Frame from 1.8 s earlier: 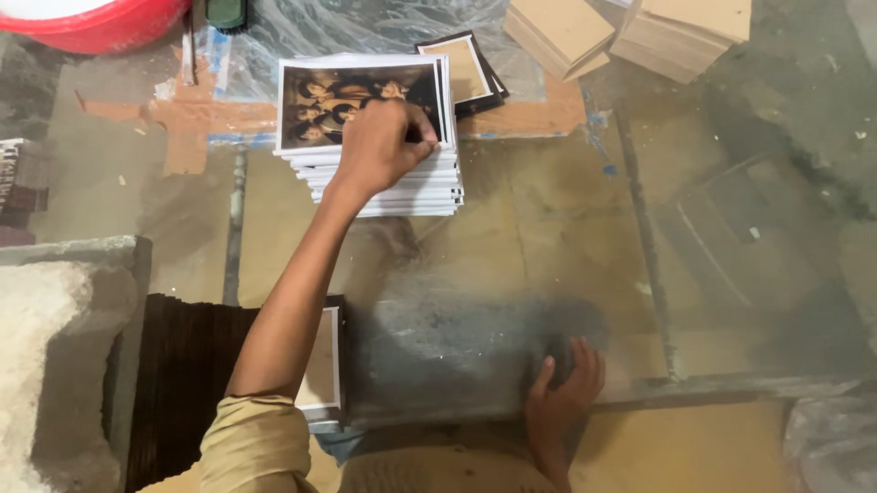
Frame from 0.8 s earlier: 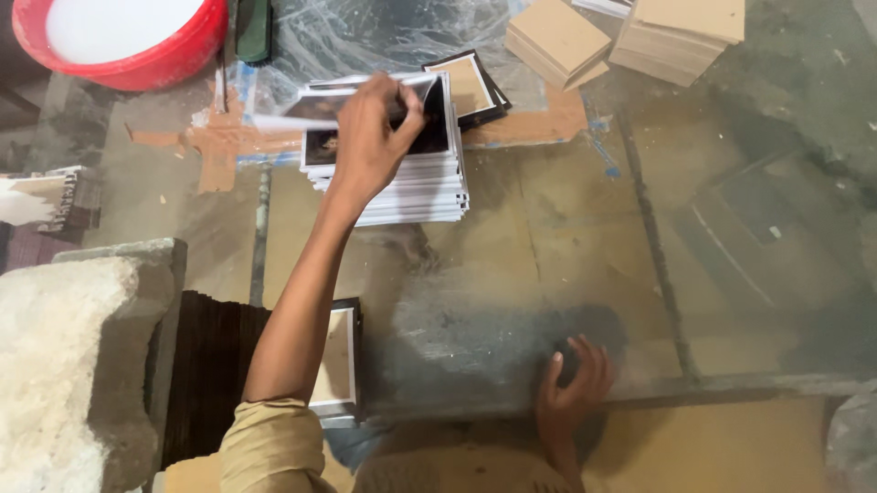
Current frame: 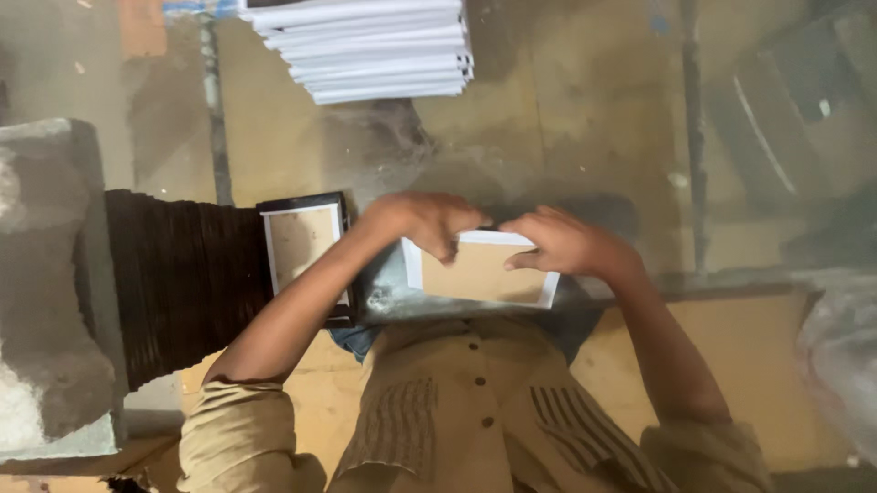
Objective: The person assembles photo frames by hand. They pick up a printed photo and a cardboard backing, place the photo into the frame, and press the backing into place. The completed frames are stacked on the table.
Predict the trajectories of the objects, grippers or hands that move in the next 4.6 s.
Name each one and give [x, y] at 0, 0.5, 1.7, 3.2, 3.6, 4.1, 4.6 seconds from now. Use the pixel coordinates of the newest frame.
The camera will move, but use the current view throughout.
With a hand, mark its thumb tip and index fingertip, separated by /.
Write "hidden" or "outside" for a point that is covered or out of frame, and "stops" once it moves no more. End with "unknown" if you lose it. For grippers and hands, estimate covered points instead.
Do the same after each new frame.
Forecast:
photo print with cardboard backing: [481, 267] [482, 207] [470, 198] [490, 251] [500, 233] stops
left hand: [450, 265]/[489, 231] [450, 199]/[469, 165] [441, 166]/[424, 186] [478, 219]/[458, 197] [458, 194]/[479, 199] [457, 167]/[476, 173] [465, 176]/[471, 167]
right hand: [508, 266]/[502, 230] [514, 188]/[509, 175] [464, 222]/[575, 184] [462, 287]/[519, 205] [525, 229]/[529, 202] [547, 168]/[530, 175] [533, 173]/[528, 172]

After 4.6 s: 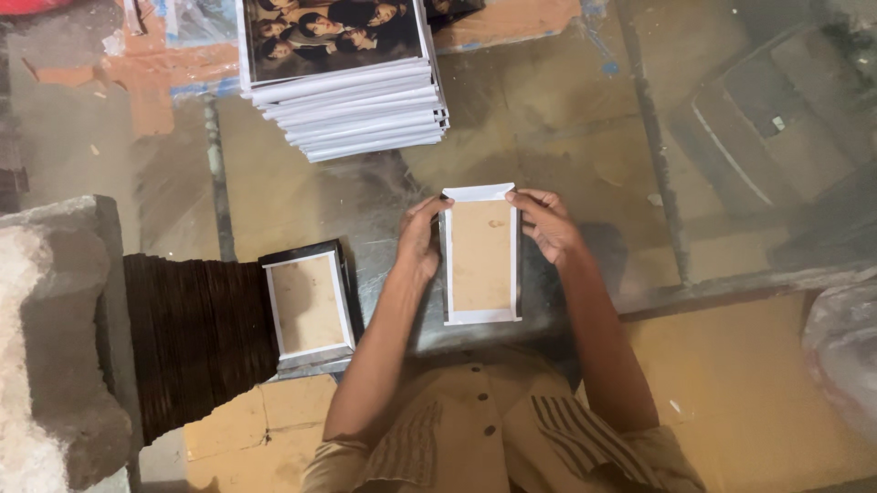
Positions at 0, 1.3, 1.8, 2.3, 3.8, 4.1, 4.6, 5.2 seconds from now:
photo print with cardboard backing: [481, 255] [468, 282] [479, 250] [495, 268] [480, 272] [488, 271] [481, 294] [481, 272]
left hand: [449, 204]/[454, 195] [533, 203]/[548, 175] [474, 188]/[461, 208] [472, 213]/[486, 231] [452, 214]/[468, 237] [465, 224]/[472, 239] [467, 280]/[474, 248] [508, 197]/[519, 166]
right hand: [511, 197]/[508, 197] [483, 258]/[542, 213] [484, 274]/[568, 225] [537, 224]/[518, 224] [520, 230]/[516, 224] [524, 223]/[519, 218] [491, 272]/[498, 243] [486, 273]/[509, 225]

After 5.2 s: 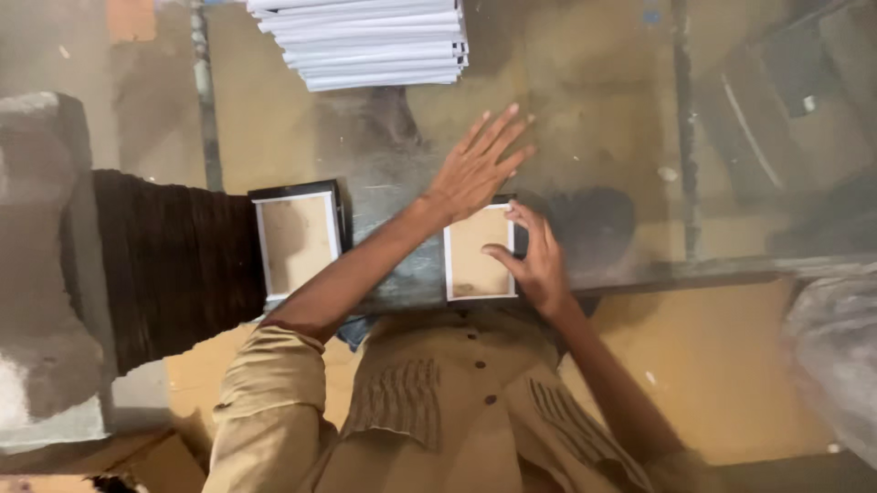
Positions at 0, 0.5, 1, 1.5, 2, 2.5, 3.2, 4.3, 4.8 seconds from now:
photo print with cardboard backing: [481, 252] [486, 259] [295, 248] [301, 269] stops
left hand: [518, 177]/[534, 145] [518, 182]/[507, 160] [333, 309]/[324, 287] [409, 23]/outside outside [423, 8]/outside outside outside outside
right hand: [487, 253]/[517, 206] [475, 283]/[562, 216] [513, 272]/[548, 244] [502, 266]/[534, 238] [511, 262]/[530, 241] [511, 261]/[526, 242] [514, 254]/[522, 242] [519, 261]/[523, 253] [522, 266]/[526, 258]

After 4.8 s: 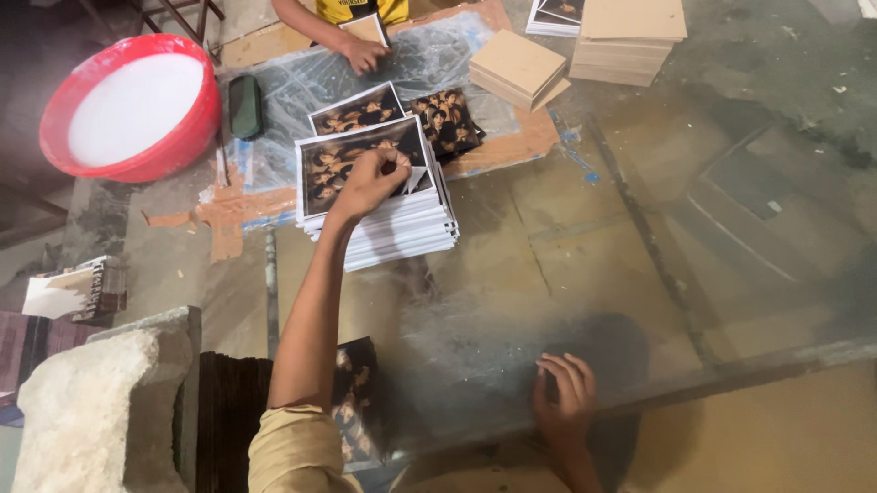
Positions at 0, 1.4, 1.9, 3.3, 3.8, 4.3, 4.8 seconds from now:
photo print with cardboard backing: [362, 167] [521, 410] [511, 341] [496, 340] [514, 328] [520, 345] [510, 346]
left hand: [405, 169]/[404, 175] [497, 409]/[528, 378] [470, 331]/[488, 302] [470, 343]/[423, 306] [479, 302]/[468, 299] [478, 366]/[491, 331] [477, 344]/[493, 322]
right hand: [543, 371]/[544, 363] [550, 412]/[540, 384] [532, 321]/[525, 295] [509, 345]/[535, 299] [503, 354]/[579, 306] [551, 379]/[551, 360] [533, 335]/[531, 312]

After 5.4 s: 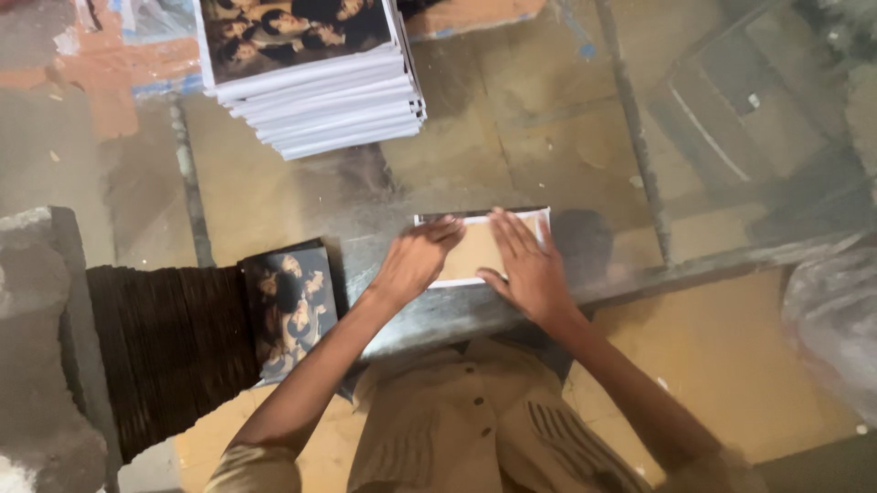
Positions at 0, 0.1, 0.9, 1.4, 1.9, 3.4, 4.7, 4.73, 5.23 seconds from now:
photo print with cardboard backing: [480, 248] [481, 250] [486, 273] [483, 277] [482, 290] [468, 277] [480, 269] [479, 267] [472, 300]
left hand: [440, 252]/[459, 234] [422, 249]/[434, 231] [462, 209]/[481, 216] [456, 215]/[458, 216] [478, 263]/[482, 217] [494, 215]/[473, 220] [456, 221]/[461, 225] [454, 222]/[459, 224] [422, 240]/[435, 227]
right hand: [481, 270]/[500, 218] [503, 265]/[542, 212] [522, 227]/[513, 231] [520, 224]/[510, 226] [512, 247]/[514, 234] [483, 288]/[546, 219] [519, 226]/[510, 226] [517, 226]/[507, 225] [493, 259]/[490, 247]

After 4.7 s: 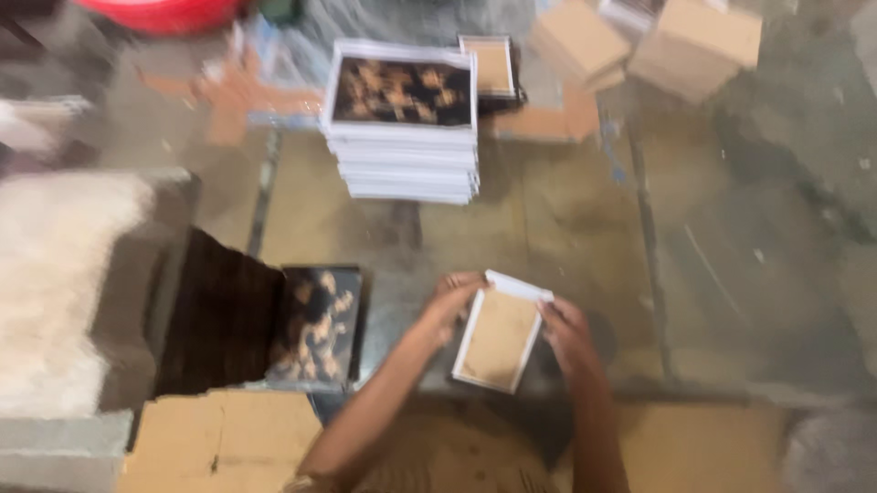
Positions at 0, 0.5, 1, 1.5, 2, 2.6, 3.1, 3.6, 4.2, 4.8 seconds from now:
photo print with cardboard backing: [500, 334] [488, 361] [471, 348] [475, 345] [481, 346] [480, 353] [479, 348] [481, 358] [470, 355] [451, 369]
left hand: [489, 286]/[493, 289] [458, 293]/[473, 284] unknown
right hand: [542, 307]/[533, 305] [515, 329]/[515, 318] [500, 317]/[502, 306] [496, 318]/[505, 296] [485, 337]/[495, 295] [487, 343]/[505, 313] [486, 339]/[555, 286] [483, 346]/[551, 298] [485, 369]/[524, 321] [477, 388]/[485, 374]

